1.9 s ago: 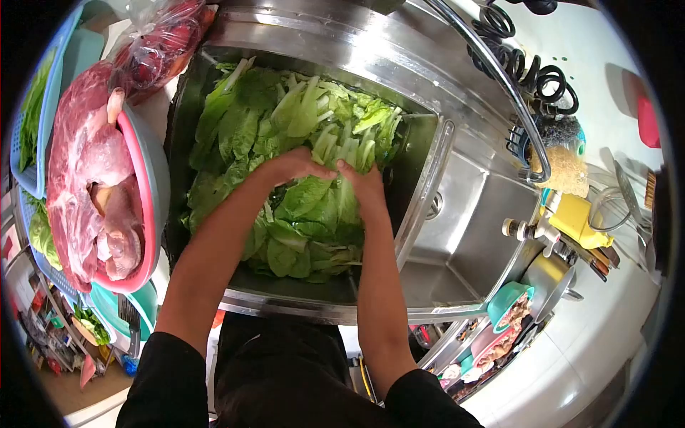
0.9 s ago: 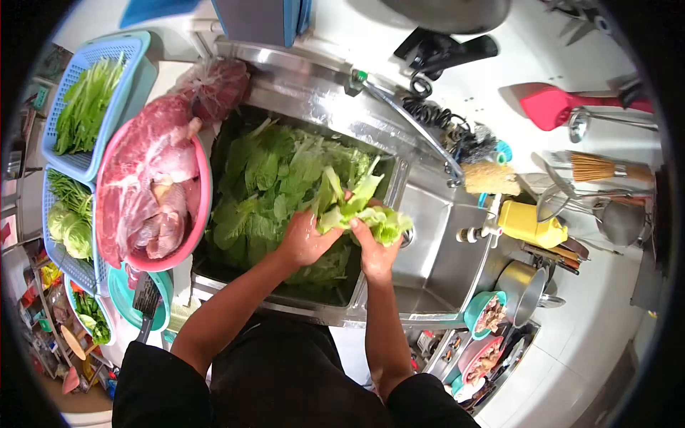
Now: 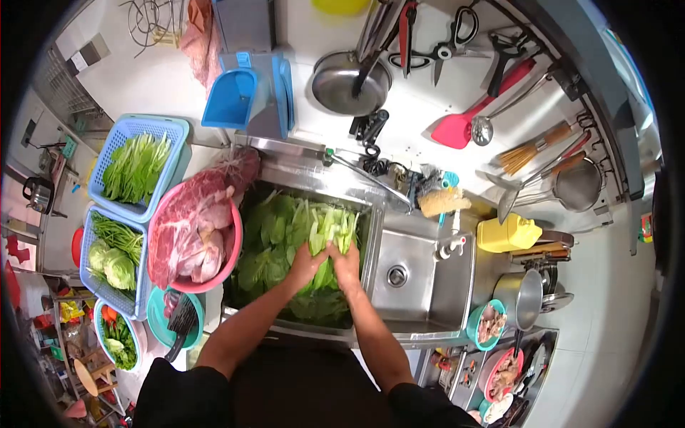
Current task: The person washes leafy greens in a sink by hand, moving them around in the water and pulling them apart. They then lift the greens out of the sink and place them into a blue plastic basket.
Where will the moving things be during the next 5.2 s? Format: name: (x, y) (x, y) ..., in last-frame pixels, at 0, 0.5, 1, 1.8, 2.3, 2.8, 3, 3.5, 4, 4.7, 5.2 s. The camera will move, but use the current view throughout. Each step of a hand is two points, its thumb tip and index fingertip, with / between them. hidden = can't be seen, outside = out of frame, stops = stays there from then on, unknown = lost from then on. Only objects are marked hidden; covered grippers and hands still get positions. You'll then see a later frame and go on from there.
bunch of leafy greens: (329, 238) (318, 238) (240, 207) (147, 168) (141, 164) (150, 169) stops
left hand: (330, 254)/(328, 245) (322, 248)/(320, 231) (235, 193)/(238, 182) (144, 165)/(131, 165) (163, 157)/(158, 158) (154, 130)/(153, 130) (116, 109)/(117, 106) (151, 157)/(150, 140) (306, 283)/(309, 277) (304, 289)/(305, 279) (305, 284)/(293, 277)
right hand: (329, 245)/(332, 235) (351, 230)/(331, 231) (356, 240)/(349, 233) (343, 262)/(343, 259) (326, 264)/(326, 260) (327, 279)/(329, 275) (330, 278)/(331, 275) (328, 279)/(330, 279) (338, 296)/(332, 295) (301, 287)/(307, 285) (322, 289)/(324, 288)

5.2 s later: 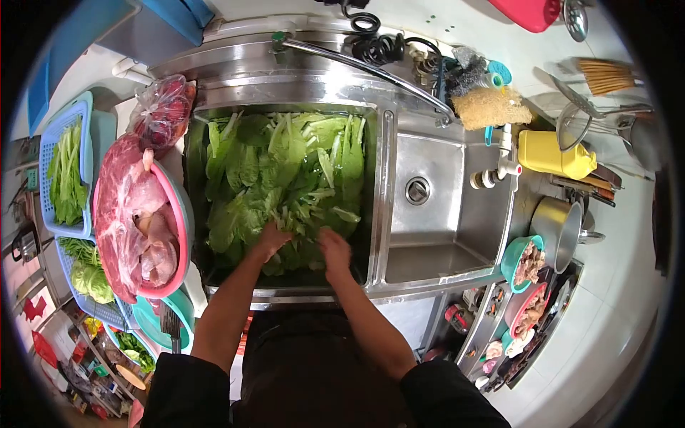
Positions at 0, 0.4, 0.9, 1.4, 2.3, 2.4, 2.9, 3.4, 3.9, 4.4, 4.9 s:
left hand: (297, 234)/(282, 221) (293, 226)/(288, 218) (293, 221)/(284, 218) (302, 220)/(297, 216) (302, 220)/(298, 218) (300, 221)/(297, 218) (302, 221)/(304, 220) (303, 213)/(303, 211) (313, 221)/(310, 213) (313, 218)/(306, 219) (323, 224)/(313, 207)
right hand: (321, 235)/(324, 229) (311, 216)/(318, 213) (327, 227)/(331, 221) (321, 224)/(325, 220) (343, 190)/(352, 183) (344, 202)/(358, 190) (325, 215)/(327, 209) (321, 207)/(326, 201) (307, 215)/(312, 206) (316, 221)/(318, 215) (323, 204)/(313, 205)

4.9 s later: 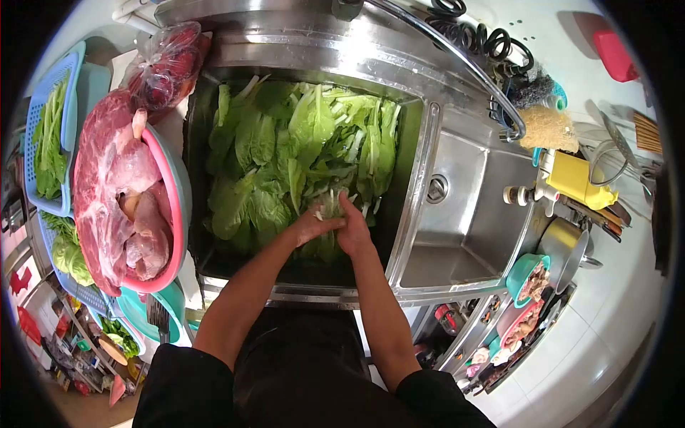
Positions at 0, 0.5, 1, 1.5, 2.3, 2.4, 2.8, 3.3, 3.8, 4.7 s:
bunch of leafy greens: (326, 219) (308, 219) (308, 219) (303, 214) (305, 212) (305, 213) (306, 212) (311, 216) (307, 216) (326, 216)
small bunch of leafy greens: hidden (380, 142) (373, 139) (401, 160) (361, 176) (365, 175) (386, 192) (363, 214) (369, 208) (345, 211)
left hand: (344, 218)/(330, 195) (313, 212)/(299, 194) (315, 212)/(294, 196) (307, 210)/(301, 193) (312, 200)/(298, 190) (314, 201)/(303, 192) (313, 205)/(305, 191) (307, 211)/(305, 194) (314, 210)/(312, 192) (321, 213)/(311, 203)
right hand: (345, 195)/(332, 193) (357, 175)/(357, 174) (360, 121)/(379, 127) (395, 155)/(400, 144) (365, 158)/(360, 157) (372, 155)/(373, 156) (379, 186)/(388, 178) (352, 204)/(352, 201) (361, 200)/(362, 191) (330, 203)/(334, 192)

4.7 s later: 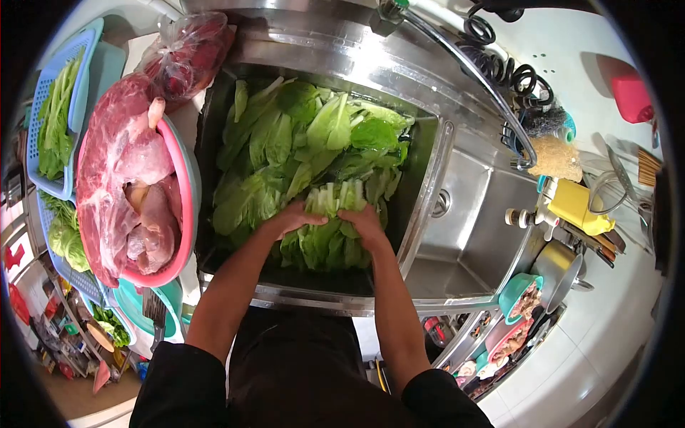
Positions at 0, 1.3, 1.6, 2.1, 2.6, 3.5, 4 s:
bunch of leafy greens: (332, 223) (401, 234) (422, 308) (367, 182) (355, 213) hidden (54, 122)
small bunch of leafy greens: (351, 219) (467, 331) outside (407, 229) hidden hidden hidden
left hand: (329, 220)/(318, 208) (405, 347)/(393, 306) outside (365, 281)/(348, 250) (390, 298)/(386, 245) unknown
right hand: (338, 210)/(342, 199) (432, 341)/(457, 310) outside (376, 267)/(390, 241) (424, 255)/(359, 214) (442, 251)/(424, 246) (425, 251)/(410, 238)

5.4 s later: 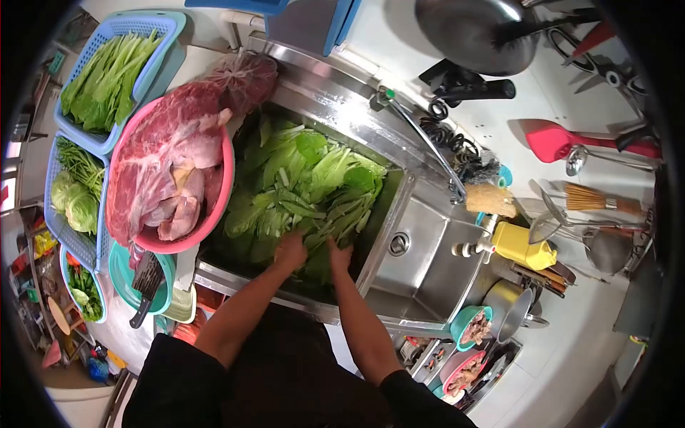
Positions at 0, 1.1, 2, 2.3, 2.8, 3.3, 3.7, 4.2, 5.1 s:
bunch of leafy greens: hidden (288, 242) (276, 240) (290, 245) (280, 246) (271, 239) (269, 242) (299, 233) (302, 247)
left hand: (303, 247)/(302, 235) (291, 237)/(282, 231) (286, 222)/(286, 218) (296, 232)/(289, 228) (282, 230)/(275, 227) (278, 231)/(279, 216) (274, 234)/(275, 225) (305, 222)/(292, 214) (309, 240)/(294, 227)
right hand: (329, 238)/(346, 241) (341, 208)/(350, 214) (319, 239)/(317, 234) (312, 244)/(311, 234) (324, 231)/(320, 222) (314, 233)/(316, 226) (298, 248)/(301, 240) (357, 195)/(363, 197) (312, 232)/(318, 234)

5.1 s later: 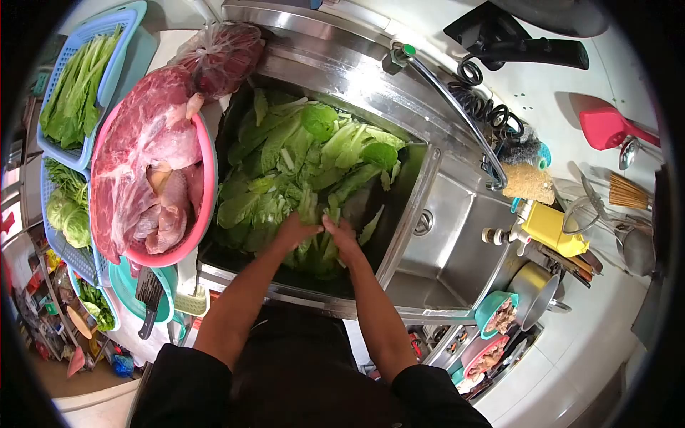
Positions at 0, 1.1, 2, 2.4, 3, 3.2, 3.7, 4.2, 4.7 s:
bunch of leafy greens: (315, 235) (340, 249) (344, 238) (345, 242) (346, 261) (355, 263) (332, 250) (352, 235) (354, 248)
left hand: (321, 229)/(305, 213) (271, 218)/(265, 210) (251, 234)/(249, 229) (217, 309)/(210, 304) (304, 259)/(303, 242) (324, 244)/(311, 218) (312, 228)/(305, 225) (315, 227)/(304, 214) (301, 225)/(292, 215)
right hand: (325, 219)/(332, 219) (345, 234)/(353, 230) (342, 229)/(363, 221) (338, 231)/(348, 219) (354, 243)/(357, 242) (358, 251)/(364, 246) (336, 232)/(335, 232) (350, 245)/(364, 235) (352, 239)/(356, 238)

